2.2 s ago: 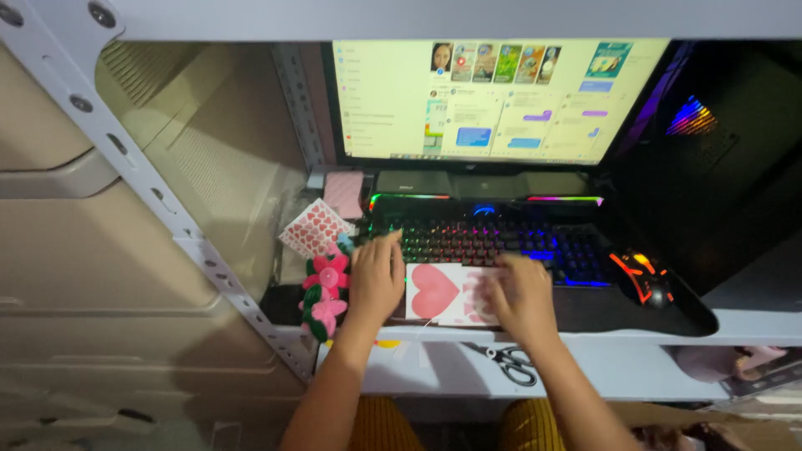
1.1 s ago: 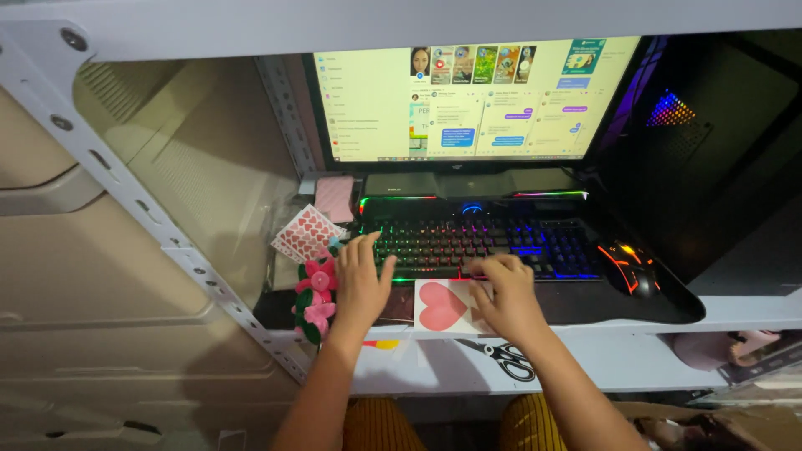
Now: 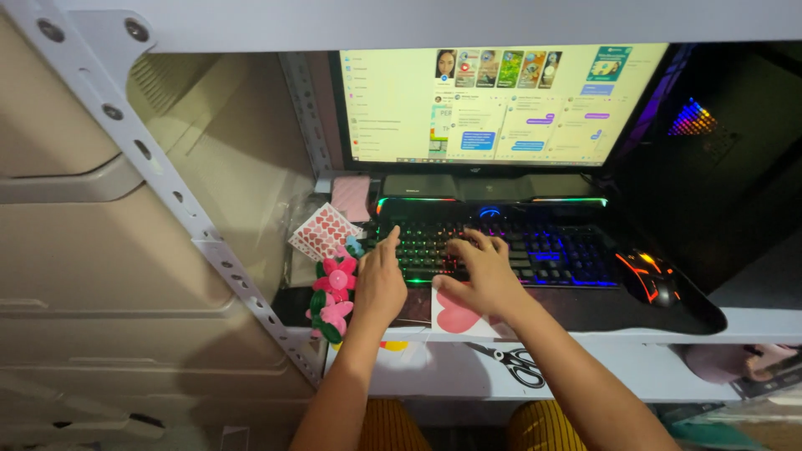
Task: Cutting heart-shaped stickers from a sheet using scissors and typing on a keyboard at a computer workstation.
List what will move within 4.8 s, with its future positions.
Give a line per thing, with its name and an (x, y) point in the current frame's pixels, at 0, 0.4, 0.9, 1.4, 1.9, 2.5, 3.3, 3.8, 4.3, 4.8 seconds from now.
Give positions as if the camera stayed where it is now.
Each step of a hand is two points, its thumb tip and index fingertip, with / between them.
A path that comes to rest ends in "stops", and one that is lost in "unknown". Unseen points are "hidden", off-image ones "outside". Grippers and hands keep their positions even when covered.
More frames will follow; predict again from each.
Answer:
left hand: (393, 263)/(397, 227) (394, 262)/(395, 227) (400, 255)/(385, 225) (397, 258)/(393, 230) (408, 260)/(414, 240) (414, 259)/(408, 248) (412, 256)/(408, 245) (411, 255)/(407, 244) (410, 257)/(405, 249) (403, 258)/(408, 247)
right hand: (437, 285)/(448, 252) (424, 292)/(432, 256) (481, 265)/(472, 253) (470, 254)/(461, 252) (464, 266)/(458, 259) (487, 268)/(482, 265) (447, 267)/(444, 258) (523, 264)/(524, 256) (522, 272)/(526, 270) (520, 276)/(526, 273)

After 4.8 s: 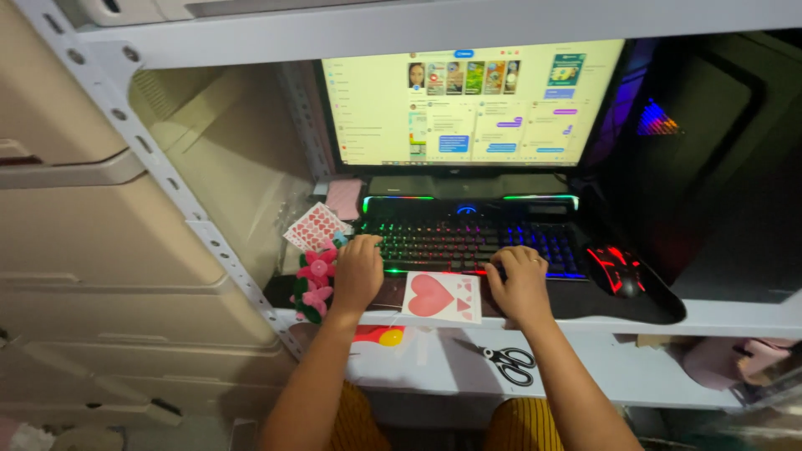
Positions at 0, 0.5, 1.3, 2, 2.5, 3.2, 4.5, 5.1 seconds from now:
bunch of bagged small-heart sticker sheets: (317, 229) (317, 229) (317, 227) (311, 190) (395, 195) (388, 206) hidden hidden
left hand: (377, 249)/(382, 240) (422, 300)/(397, 266) (314, 242)/(299, 233) (295, 203)/(292, 193) (380, 202)/(372, 198) (382, 209)/(363, 190) (354, 207)/(345, 221) (333, 203)/(327, 203)
right hand: (486, 267)/(493, 264) (502, 271)/(503, 272) (433, 315)/(447, 289) (425, 317)/(442, 288) (425, 314)/(442, 288) (426, 308)/(446, 284) (445, 298)/(445, 291) (440, 294)/(440, 289)

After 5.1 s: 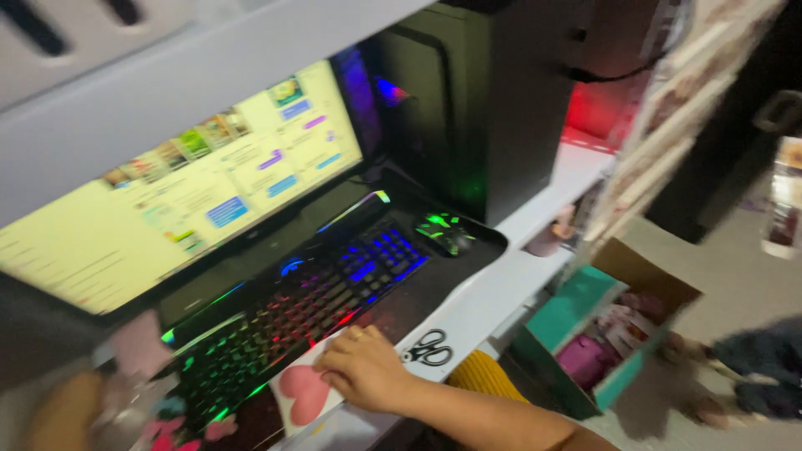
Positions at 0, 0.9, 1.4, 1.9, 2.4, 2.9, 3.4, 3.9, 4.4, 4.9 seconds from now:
large pink heart sticker sheet: (305, 391) (314, 372) (333, 336) outside (357, 333) (320, 359) (299, 395) (316, 389) (331, 415) (323, 394)
clear plastic sleeve: hidden hidden (102, 384) (264, 408) (300, 437) (342, 443) outside outside outside outside
left hand: (141, 350)/(135, 354) (69, 311)/(71, 314) (70, 352)/(71, 350) outside/(236, 396) (304, 449)/(312, 450) (346, 446)/outside outside outside outside outside
right hand: (322, 377)/(318, 372) (338, 354)/(336, 330) (362, 320)/(367, 317) (325, 428)/(330, 422) (382, 344)/(393, 345) (352, 371)/(355, 359) (330, 403)/(327, 380) (333, 426)/(329, 404) (337, 386)/(333, 383) (324, 364)/(327, 361)

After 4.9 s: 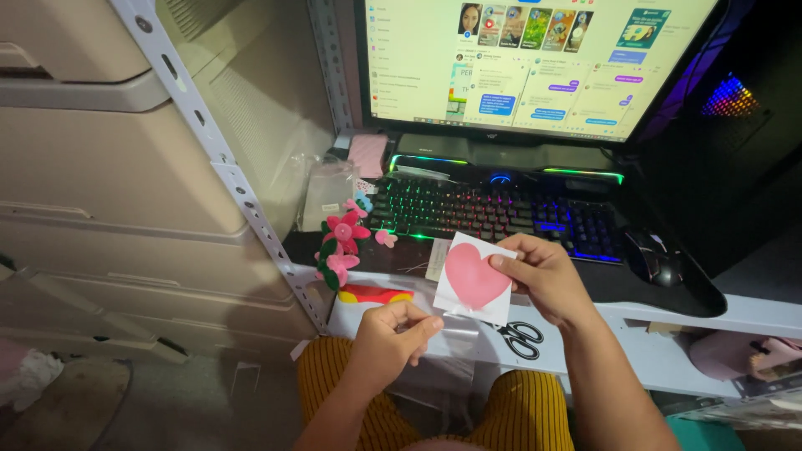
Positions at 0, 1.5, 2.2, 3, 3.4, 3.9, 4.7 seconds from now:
large pink heart sticker sheet: (475, 278) (490, 315) (469, 286) (453, 285) (446, 294) (442, 307) (442, 325)
clear plastic sleeve: (444, 360) (434, 316) (451, 327) (445, 338) (442, 338) (437, 335) (438, 351)
left hand: (438, 322)/(428, 338) (418, 299)/(414, 284) (442, 329)/(431, 284) (448, 329)/(415, 263) (445, 323)/(410, 262) (426, 315)/(415, 284) (423, 310)/(415, 310)
right hand: (493, 260)/(496, 260) (511, 300)/(513, 300) (488, 263)/(487, 266) (467, 260)/(473, 265) (461, 270)/(466, 275) (456, 288)/(465, 293) (456, 304)/(456, 305)

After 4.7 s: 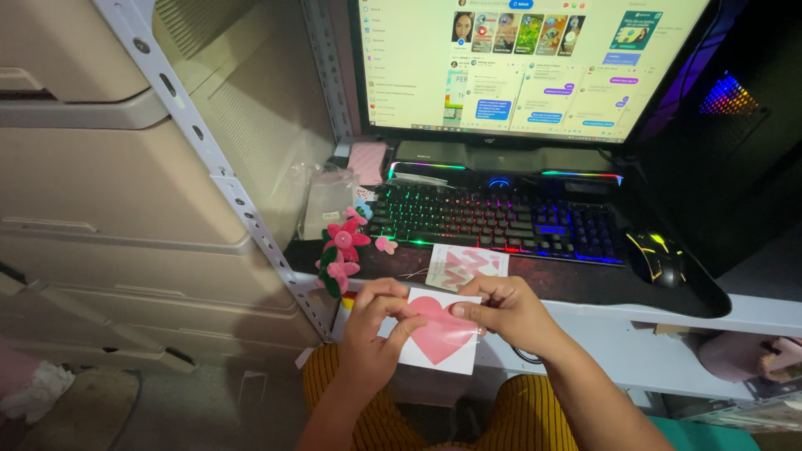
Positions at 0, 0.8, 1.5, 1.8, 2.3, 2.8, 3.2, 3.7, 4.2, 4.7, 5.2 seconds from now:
large pink heart sticker sheet: (440, 331) (444, 326) (450, 346) (453, 347) (455, 374) (450, 364) (454, 364) (446, 351) (444, 358) (450, 363) (452, 362)
clear plastic sleeve: (436, 357) (446, 361) (455, 375) (456, 376) (457, 386) (450, 368) (454, 366) (446, 355) (446, 360) (451, 360) (453, 360)
left hand: (420, 317)/(412, 317) (415, 320)/(409, 322) (418, 326)/(413, 325) (420, 324)/(415, 323) (420, 327)/(414, 328) (417, 321)/(413, 320) (414, 313)/(413, 310) (431, 323)/(425, 321) (428, 324)/(417, 327) (422, 310)/(413, 314) (419, 300)/(422, 306)
right hand: (453, 310)/(453, 311) (468, 337)/(470, 335) (480, 336)/(480, 335) (480, 333)/(483, 331) (481, 339)/(483, 336) (482, 336)/(480, 333) (485, 324)/(485, 324) (481, 303)/(483, 308) (470, 307)/(482, 307) (475, 299)/(481, 307) (477, 296)/(480, 304)

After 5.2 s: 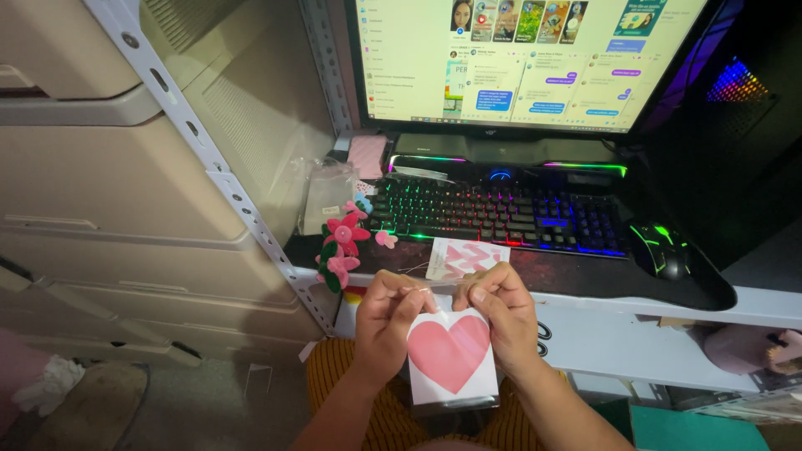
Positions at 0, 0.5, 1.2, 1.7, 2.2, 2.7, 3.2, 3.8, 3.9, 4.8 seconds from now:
large pink heart sticker sheet: (450, 356) (453, 368) (510, 240) (510, 250) (460, 278) (479, 285) (481, 286) (500, 275) (524, 259) (478, 190)
bunch of bagged small-heart sticker sheets: (421, 173) (421, 173) (421, 173) (412, 172) (438, 225) (433, 267) (443, 279) (508, 258) (533, 244) (479, 173)
clear plastic sleeve: (451, 353) (453, 358) (525, 231) (520, 236) (463, 265) (479, 271) (482, 271) (503, 265) (528, 249) (478, 179)
left hand: (417, 294)/(420, 299) (417, 297)/(415, 301) (409, 186)/(402, 156) (396, 164)/(395, 155) (428, 240)/(419, 228) (435, 261)/(426, 238) (422, 256)/(416, 280) (491, 267)/(479, 237) (513, 253)/(504, 229) (465, 188)/(461, 173)
right hand: (475, 289)/(478, 297) (476, 293)/(478, 298) (541, 245)/(545, 244) (538, 241)/(540, 238) (491, 256)/(487, 259) (502, 256)/(505, 267) (509, 260)/(507, 268) (512, 269)/(514, 261) (540, 259)/(542, 251) (565, 254)/(576, 246)

